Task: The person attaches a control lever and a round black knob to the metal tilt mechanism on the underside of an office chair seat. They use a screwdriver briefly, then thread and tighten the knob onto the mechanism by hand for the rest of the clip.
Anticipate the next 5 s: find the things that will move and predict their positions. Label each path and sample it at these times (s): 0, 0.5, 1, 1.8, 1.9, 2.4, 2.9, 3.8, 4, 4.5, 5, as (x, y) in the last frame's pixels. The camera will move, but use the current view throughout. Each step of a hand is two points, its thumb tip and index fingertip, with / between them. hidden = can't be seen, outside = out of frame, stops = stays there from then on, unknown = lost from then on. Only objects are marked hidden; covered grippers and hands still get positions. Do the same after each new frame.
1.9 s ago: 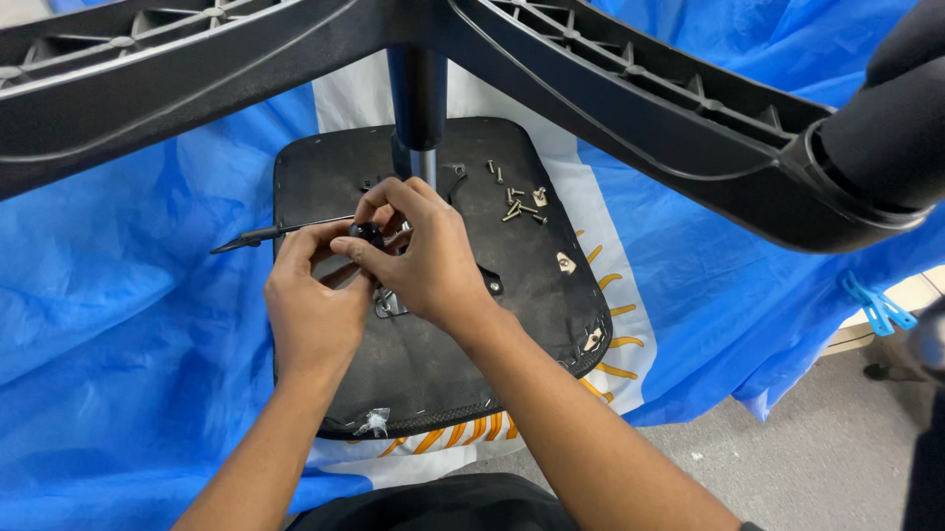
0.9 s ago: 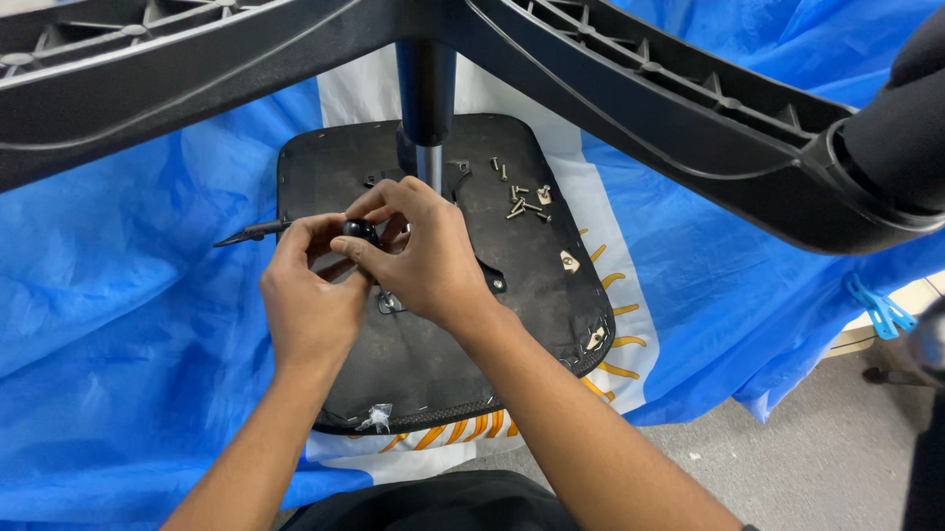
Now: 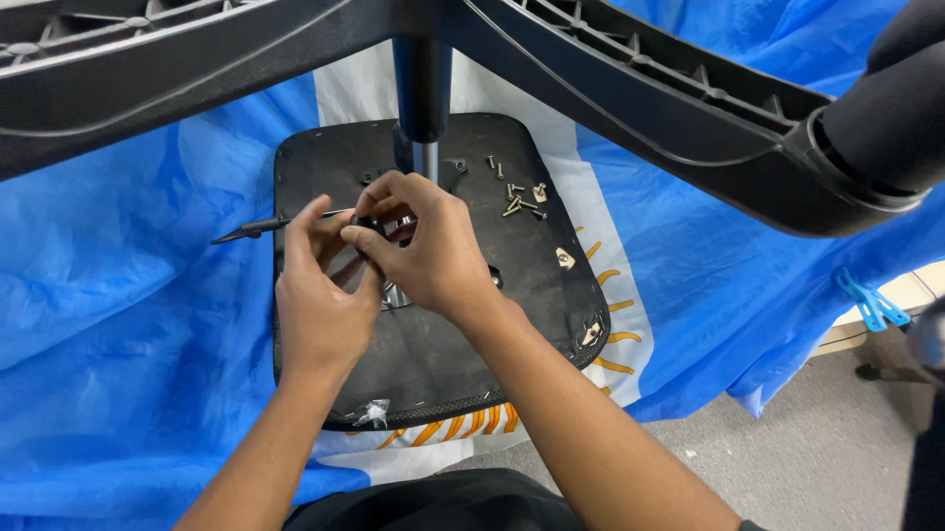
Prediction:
black-handled screwdriver: (366, 229) (366, 225) (362, 230) (366, 232) (370, 234) (373, 227) (350, 235) (357, 278) (359, 292) (326, 305) (240, 345)
metal screw: (511, 211) (511, 211) (511, 211) (511, 211) (511, 211) (511, 211) (511, 211) hidden hidden (424, 294) (332, 376)
left hand: (379, 254)/(333, 207) (381, 254)/(355, 215) (374, 255)/(344, 218) (375, 267)/(352, 207) (379, 268)/(340, 203) (374, 255)/(350, 189) (373, 248)/(371, 204) (369, 291)/(382, 254) (366, 307)/(386, 267) (345, 310)/(340, 289) (279, 329)/(265, 336)
right hand: (348, 236)/(366, 215) (348, 235)/(367, 206) (338, 238)/(352, 215) (352, 246)/(353, 213) (354, 244)/(361, 216) (376, 248)/(383, 210) (465, 250)/(471, 252) (524, 224)/(519, 218) (507, 224)/(510, 216) (412, 285)/(422, 280) (341, 357)/(331, 344)

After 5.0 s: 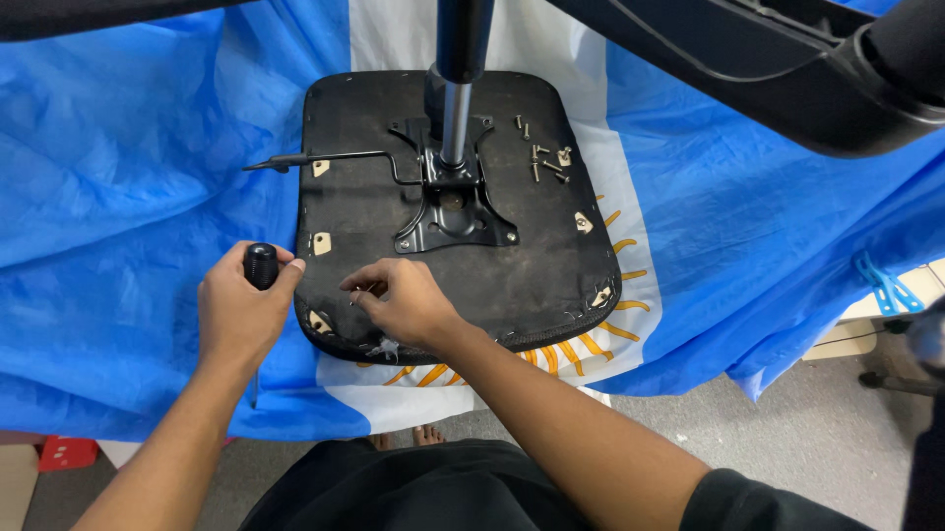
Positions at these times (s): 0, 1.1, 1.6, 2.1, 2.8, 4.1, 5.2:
black-handled screwdriver: (260, 274) (294, 330) (296, 328) (295, 325) (300, 330) (308, 331) (304, 336)
metal screw: (356, 295) (319, 323) hidden hidden hidden (331, 320) hidden
left hand: (298, 263)/(284, 270) (328, 330)/(322, 316) (333, 330)/(325, 317) (326, 333)/(324, 316) (341, 332)/(339, 325) (349, 329)/(338, 321) (339, 334)/(334, 320)
right hand: (354, 299)/(346, 286) (342, 328)/(333, 314) (330, 329)/(341, 321) (341, 337)/(346, 320) (314, 317)/(361, 337) (341, 306)/(352, 314) (331, 316)/(349, 318)

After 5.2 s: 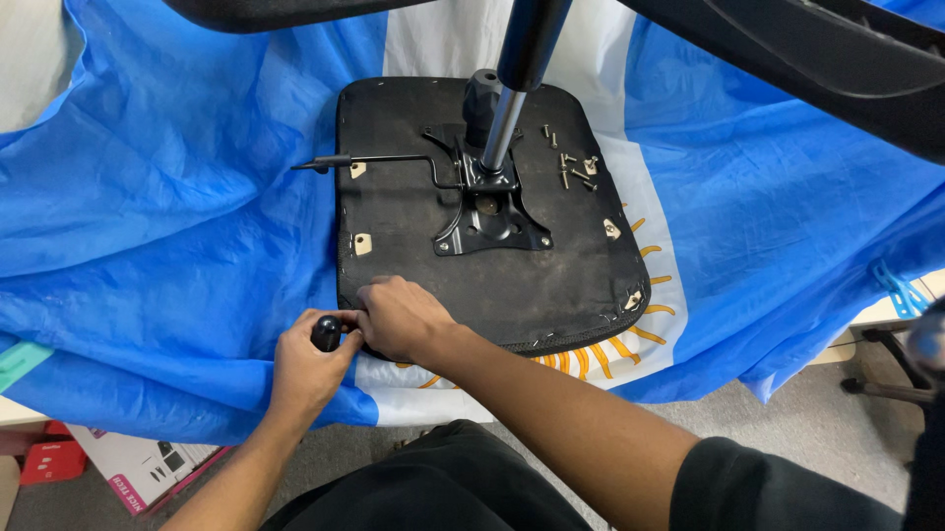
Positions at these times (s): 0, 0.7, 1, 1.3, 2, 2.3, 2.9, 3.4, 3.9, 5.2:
black-handled screwdriver: (326, 336) (331, 336) (306, 302) (340, 246) (364, 252) (362, 251) (369, 257) (347, 251) (342, 257) (336, 258)
left hand: (361, 334)/(355, 321) (361, 333)/(360, 305) (299, 267)/(292, 250) (326, 212)/(319, 201) (367, 328)/(361, 310) (368, 324)/(361, 312) (343, 265)/(344, 240) (362, 238)/(340, 208) (340, 266)/(311, 224) (355, 283)/(317, 243)
right hand: (355, 317)/(371, 318) (388, 305)/(380, 302) (366, 317)/(358, 276) (338, 280)/(350, 213) (361, 279)/(381, 216) (359, 282)/(377, 220) (351, 287)/(367, 227) (371, 268)/(367, 214) (342, 250)/(316, 198) (322, 275)/(301, 239)

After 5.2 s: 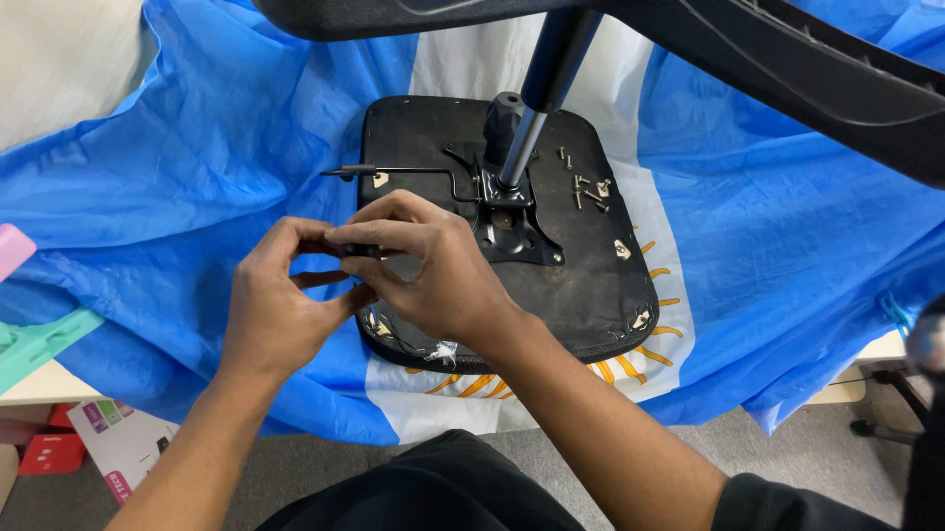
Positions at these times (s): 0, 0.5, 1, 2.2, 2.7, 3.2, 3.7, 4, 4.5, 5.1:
left hand: (376, 281)/(343, 242) (362, 284)/(346, 236) (370, 291)/(346, 246) (378, 286)/(366, 245) (370, 292)/(359, 242) (369, 286)/(358, 233) (371, 288)/(359, 234) (375, 286)/(347, 235) (375, 288)/(352, 238) (369, 279)/(357, 236)
right hand: (349, 270)/(333, 235) (347, 264)/(321, 223) (329, 275)/(349, 232) (350, 264)/(392, 245) (340, 276)/(370, 244) (336, 273)/(370, 240) (334, 277)/(363, 240) (351, 261)/(361, 233) (356, 261)/(360, 233) (340, 271)/(354, 238)

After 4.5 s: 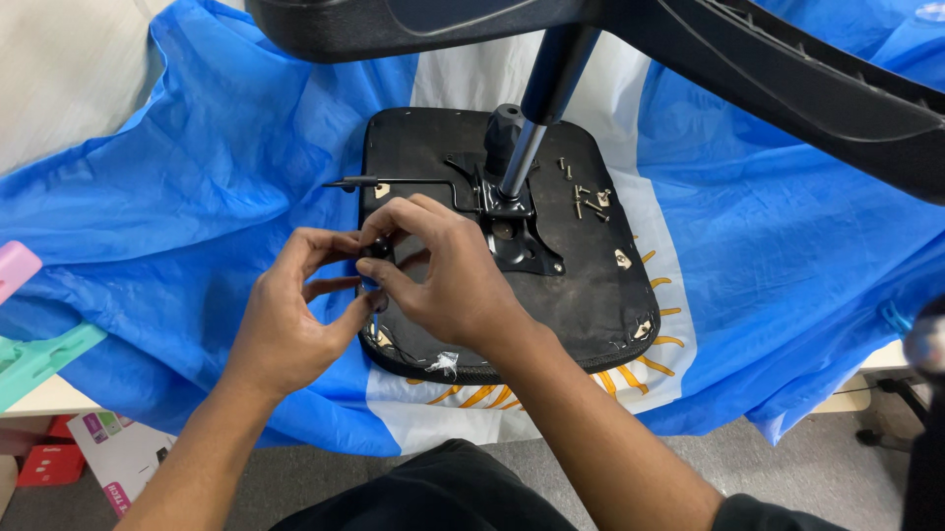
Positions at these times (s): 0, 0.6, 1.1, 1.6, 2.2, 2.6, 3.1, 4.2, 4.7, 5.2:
right hand: (361, 269)/(365, 242) (345, 279)/(359, 246) (346, 280)/(376, 243) (342, 290)/(343, 243) (347, 292)/(370, 250) (353, 283)/(354, 239) (353, 277)/(352, 236) (341, 285)/(353, 245) (336, 280)/(368, 247) (333, 289)/(353, 249)

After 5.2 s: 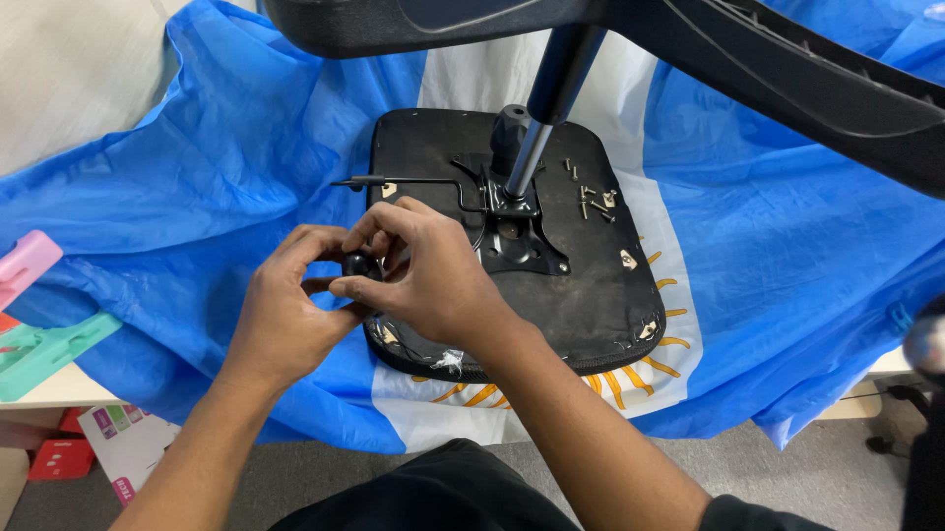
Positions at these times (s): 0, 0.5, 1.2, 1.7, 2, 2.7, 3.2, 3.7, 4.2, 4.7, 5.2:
black-handled screwdriver: (362, 270) (363, 263) (378, 261) (376, 261) (372, 259) (372, 259) (378, 258) (377, 255) (373, 254) (364, 260) (350, 259)
left hand: (376, 296)/(363, 242) (379, 297)/(363, 237) (376, 289)/(363, 240) (373, 282)/(354, 229) (377, 289)/(372, 235) (373, 285)/(362, 206) (374, 286)/(363, 229) (373, 291)/(375, 226) (373, 290)/(375, 224) (373, 298)/(369, 237) (376, 294)/(367, 241)
right hand: (338, 288)/(358, 247) (341, 283)/(375, 246) (348, 265)/(376, 233) (359, 265)/(359, 236) (347, 268)/(377, 239) (355, 264)/(362, 236) (350, 262)/(380, 233) (348, 259)/(384, 235) (341, 255)/(378, 236) (335, 281)/(381, 251) (333, 277)/(363, 249)

